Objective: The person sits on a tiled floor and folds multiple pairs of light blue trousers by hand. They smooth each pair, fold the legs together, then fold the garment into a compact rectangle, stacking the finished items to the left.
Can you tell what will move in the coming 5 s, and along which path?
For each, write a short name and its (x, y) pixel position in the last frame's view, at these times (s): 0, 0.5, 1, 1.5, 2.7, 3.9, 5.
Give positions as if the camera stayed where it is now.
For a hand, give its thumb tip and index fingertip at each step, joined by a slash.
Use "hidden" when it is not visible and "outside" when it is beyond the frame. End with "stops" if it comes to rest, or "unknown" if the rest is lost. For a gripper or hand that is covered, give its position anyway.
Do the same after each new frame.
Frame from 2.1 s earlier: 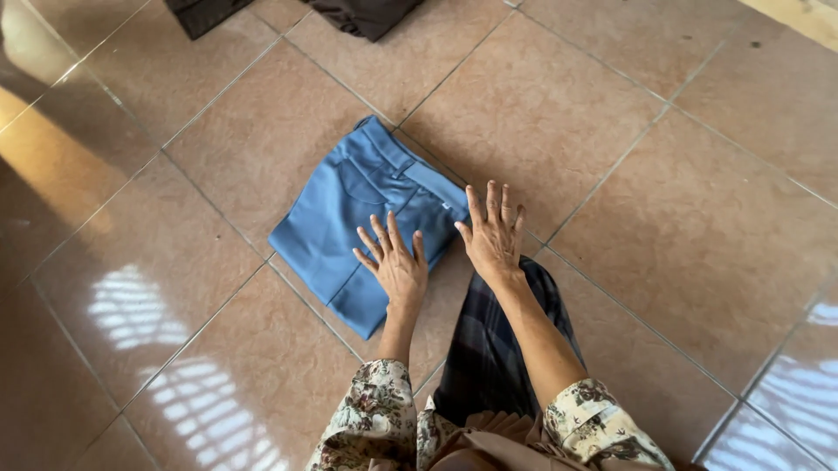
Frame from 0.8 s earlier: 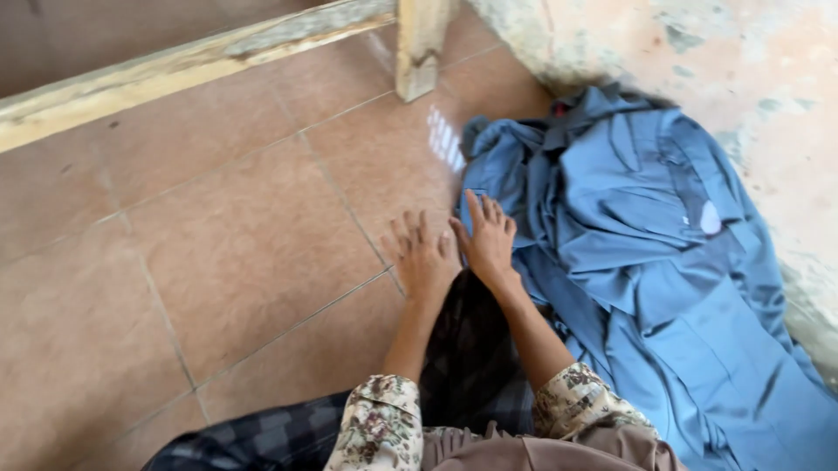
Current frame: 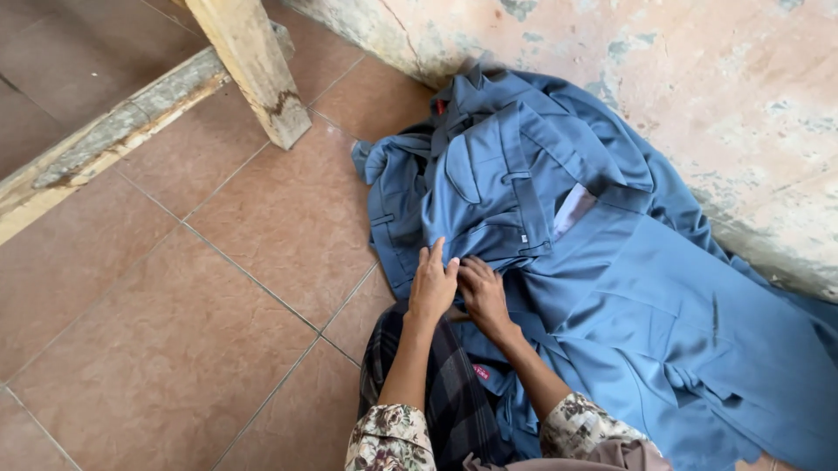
light blue trousers: (628, 281) (635, 285) (580, 268) (521, 242) (313, 312) (216, 403) (210, 424)
left hand: (455, 262)/(441, 239) (469, 263)/(458, 240) (446, 235)/(427, 235) (310, 217)/(335, 224) outside outside (173, 460)/(155, 445)
right hand: (459, 280)/(455, 270) (600, 207)/(633, 188) (496, 204)/(496, 180) (379, 170)/(354, 158) (284, 422)/(237, 406) (266, 407)/(254, 392) (287, 346)/(289, 342)

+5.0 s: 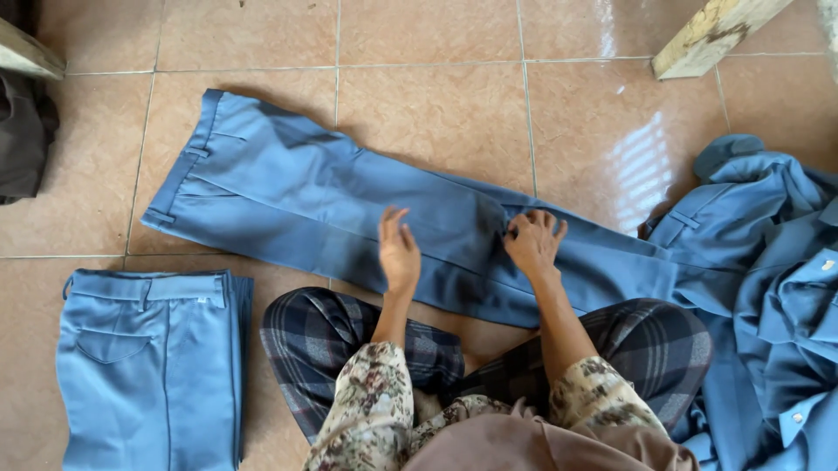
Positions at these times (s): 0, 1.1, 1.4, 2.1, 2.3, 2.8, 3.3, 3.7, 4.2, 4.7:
light blue trousers: (419, 229) (422, 247) (420, 245) (403, 227) (408, 229) (413, 213) (403, 213) (408, 207) (436, 221) (411, 162)
left hand: (402, 231)/(407, 211) (377, 201)/(378, 199) (372, 187)/(372, 184) (370, 180)/(384, 167) (361, 207)/(368, 194) (362, 153)/(359, 156) (478, 252)/(480, 259) (474, 292)/(477, 295) (442, 257)/(441, 269) (332, 145)/(316, 144)
right hand: (508, 235)/(512, 234) (548, 207)/(550, 203) (549, 211)/(553, 207) (568, 217)/(569, 204) (597, 238)/(607, 224) (641, 245)/(656, 242) (629, 260)/(649, 270) (657, 212)/(658, 188) (701, 209)/(706, 207) (664, 203)/(687, 190)

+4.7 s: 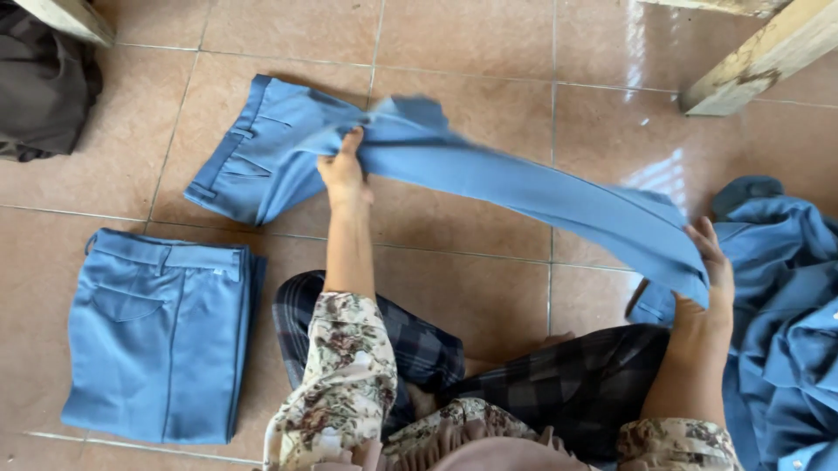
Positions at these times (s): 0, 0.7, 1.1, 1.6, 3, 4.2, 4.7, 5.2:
light blue trousers: (439, 160) (429, 201) (435, 196) (392, 198) (370, 202) (367, 201) (374, 196) (377, 205)
left hand: (366, 134)/(350, 132) (362, 217)/(342, 229) (344, 194)/(330, 199) (322, 204)/(288, 195) (397, 266)/(401, 253) (470, 247)/(471, 223) (407, 210)/(394, 187) (398, 214)/(383, 201)
right hand: (681, 229)/(704, 220) (675, 245)/(671, 228) (653, 255)/(642, 241) (589, 280)/(604, 255) (553, 246)/(571, 237) (504, 233)/(506, 209) (532, 237)/(547, 217) (560, 251)/(592, 233)

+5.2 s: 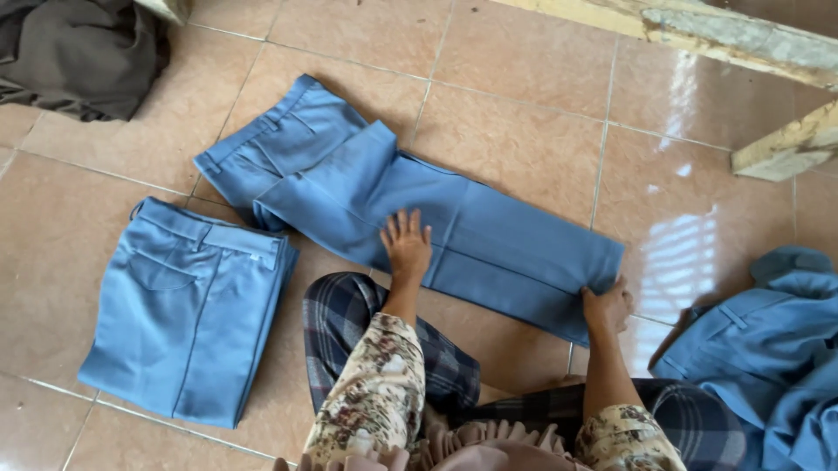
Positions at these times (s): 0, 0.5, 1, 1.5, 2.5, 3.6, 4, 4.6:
light blue trousers: (409, 216) (433, 219) (525, 261) (441, 225) (435, 226) (434, 226) (431, 223) (566, 264)
left hand: (429, 228)/(416, 213) (467, 245)/(461, 225) (578, 327)/(575, 306) (461, 257)/(455, 239) (470, 242)/(461, 219) (447, 268)/(442, 239) (448, 274)/(441, 247) (590, 328)/(582, 302)
right hand: (583, 289)/(618, 277) (660, 289)/(671, 276) (805, 327)/(784, 298) (552, 275)/(553, 241) (578, 274)/(600, 265) (583, 280)/(597, 266) (571, 289)/(587, 290) (722, 271)/(730, 272)

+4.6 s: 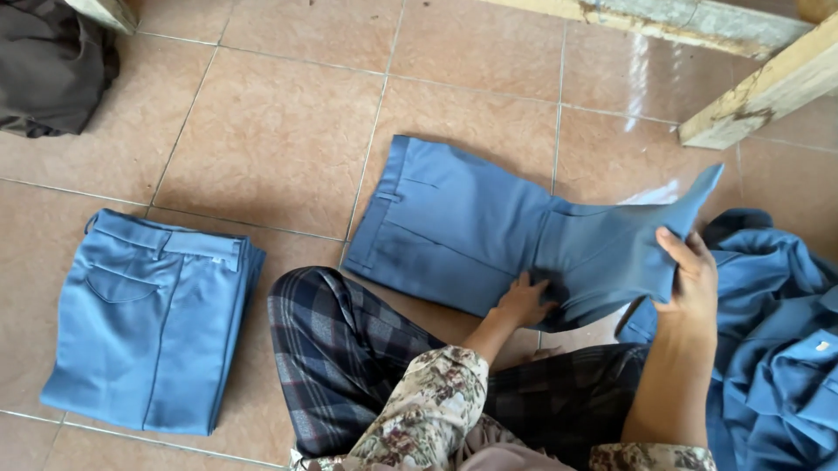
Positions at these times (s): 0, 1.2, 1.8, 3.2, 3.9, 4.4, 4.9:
light blue trousers: (524, 242) (463, 231) (466, 238) (467, 240) (463, 237) (464, 238) (469, 242)
left hand: (554, 303)/(546, 280) (387, 261)/(380, 253) (430, 251)/(415, 230) (418, 251)/(409, 228) (418, 252)/(408, 229) (419, 250)/(409, 228) (418, 251)/(379, 238)
right hand: (657, 231)/(665, 232) (509, 274)/(517, 246) (498, 270)/(513, 248) (504, 202)/(515, 192) (495, 221)/(506, 200) (496, 253)/(514, 235) (497, 283)/(521, 252)

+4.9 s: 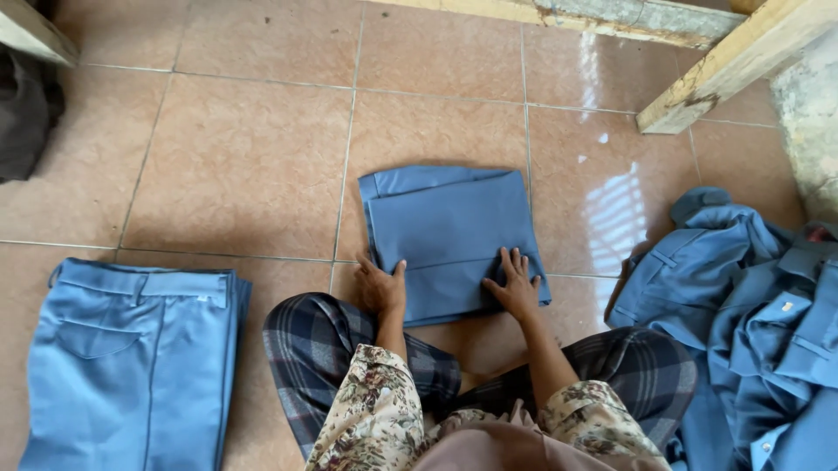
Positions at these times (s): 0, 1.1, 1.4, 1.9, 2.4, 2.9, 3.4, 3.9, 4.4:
light blue trousers: (452, 245) (415, 237) (420, 232) (428, 255) (466, 274) (296, 249) (133, 381) (109, 391) (105, 401)
left hand: (403, 260)/(361, 252) (439, 215)/(432, 213) (451, 296)/(437, 316) (453, 309)/(429, 316) (434, 329)/(435, 320) (205, 358)/(195, 335) outside (143, 466)/outside (225, 311)/(164, 309)
right hand: (483, 282)/(503, 248) (461, 290)/(478, 279) (464, 291)/(479, 281) (476, 257)/(484, 258) (537, 229)/(539, 224) (397, 130)/(414, 154) (218, 307)/(239, 275) (228, 297)/(238, 259) (245, 287)/(237, 246)

